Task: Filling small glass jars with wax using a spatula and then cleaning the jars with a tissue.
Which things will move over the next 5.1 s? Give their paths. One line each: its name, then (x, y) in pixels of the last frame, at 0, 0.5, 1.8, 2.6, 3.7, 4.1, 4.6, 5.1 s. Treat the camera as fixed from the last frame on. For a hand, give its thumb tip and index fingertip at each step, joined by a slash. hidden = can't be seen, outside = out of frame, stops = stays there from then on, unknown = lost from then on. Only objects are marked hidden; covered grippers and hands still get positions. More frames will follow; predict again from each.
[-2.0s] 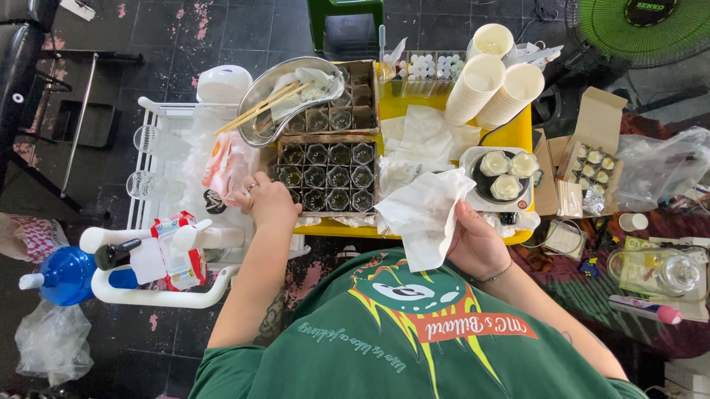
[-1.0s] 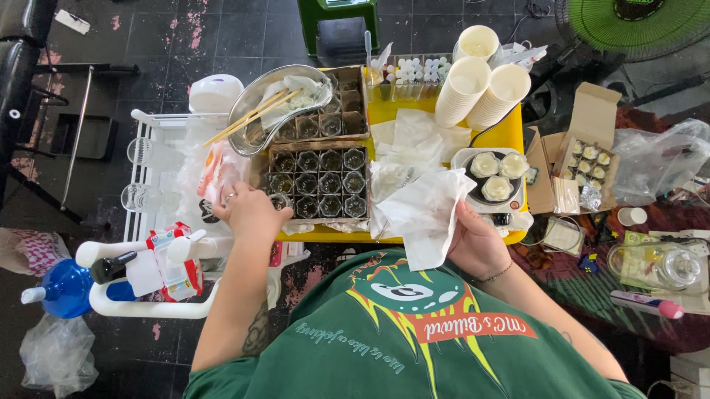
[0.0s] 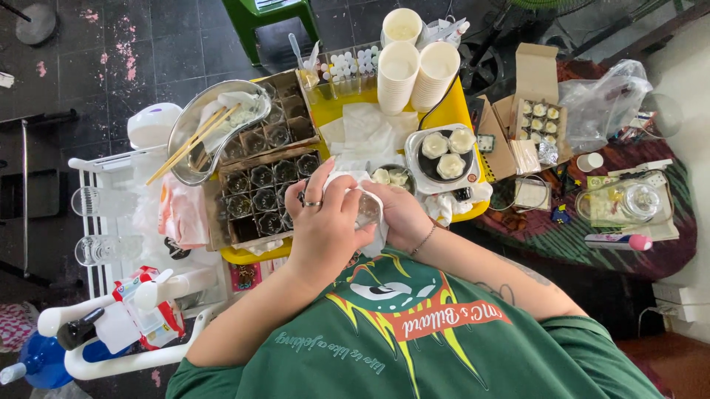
white tissue: (372, 216) (366, 187) (372, 230) (394, 196) (342, 157) (348, 80) (366, 107) (366, 107)
small clear glass jar: (365, 207) (354, 199) (276, 217) (238, 240) (286, 218) stops
thin metal spatula: hidden hidden hidden (365, 199) (365, 199) (365, 199) (365, 199) (385, 189)
left hand: (367, 225)/(355, 195) (358, 210)/(341, 185) (290, 230)/(264, 214) (257, 242)/(239, 235) (337, 151)/(341, 146) (364, 110)/(358, 97) (354, 138)/(347, 117) (313, 199)/(309, 183)
right hand: (371, 181)/(356, 189) (383, 189)/(368, 183) (375, 211)/(357, 213) (404, 187)/(389, 168) (466, 223)/(447, 215) (492, 234)/(483, 235) (385, 236)/(370, 231) (387, 237)/(374, 230)

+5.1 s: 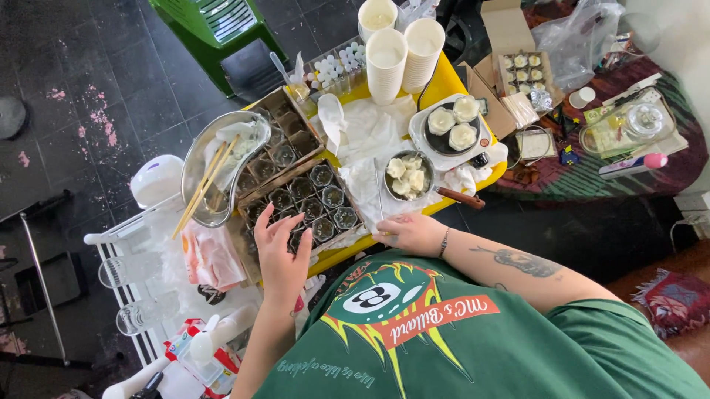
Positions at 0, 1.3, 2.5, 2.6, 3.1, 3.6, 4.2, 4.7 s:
thin metal spatula: (378, 191) (459, 185) (491, 112) (491, 113) (518, 110) (519, 137) (446, 210) (430, 228)
small jar with wax flower: (466, 109) (466, 109) (441, 131) (441, 130) (437, 120) (434, 157) (393, 199) (384, 200)
left hand: (309, 231)/(300, 217) (360, 199)/(358, 188) (454, 143)/(433, 125) (455, 144)/(438, 125) (453, 132)/(431, 118) (451, 176)/(435, 143) (399, 220)/(385, 190) (390, 218)/(371, 190)
right hand: (393, 243)/(378, 238) (483, 174)/(469, 179) (536, 87)/(530, 87) (537, 87)/(532, 88) (568, 81)/(567, 79) (591, 112)/(593, 106) (460, 211)/(467, 217) (425, 239)/(443, 238)

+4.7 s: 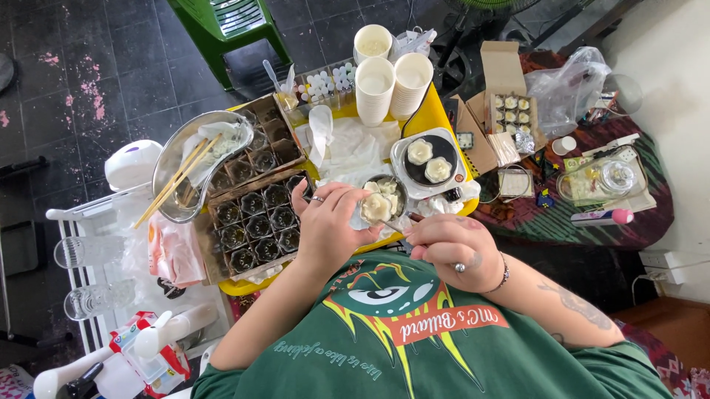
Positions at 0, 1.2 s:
thin metal spatula: (417, 242) (413, 217)
small jar with wax flower: (375, 207) (383, 224)
left hand: (380, 225)/(364, 195) (381, 234)/(372, 209)
right hand: (411, 248)/(429, 249) (415, 215)/(424, 218)

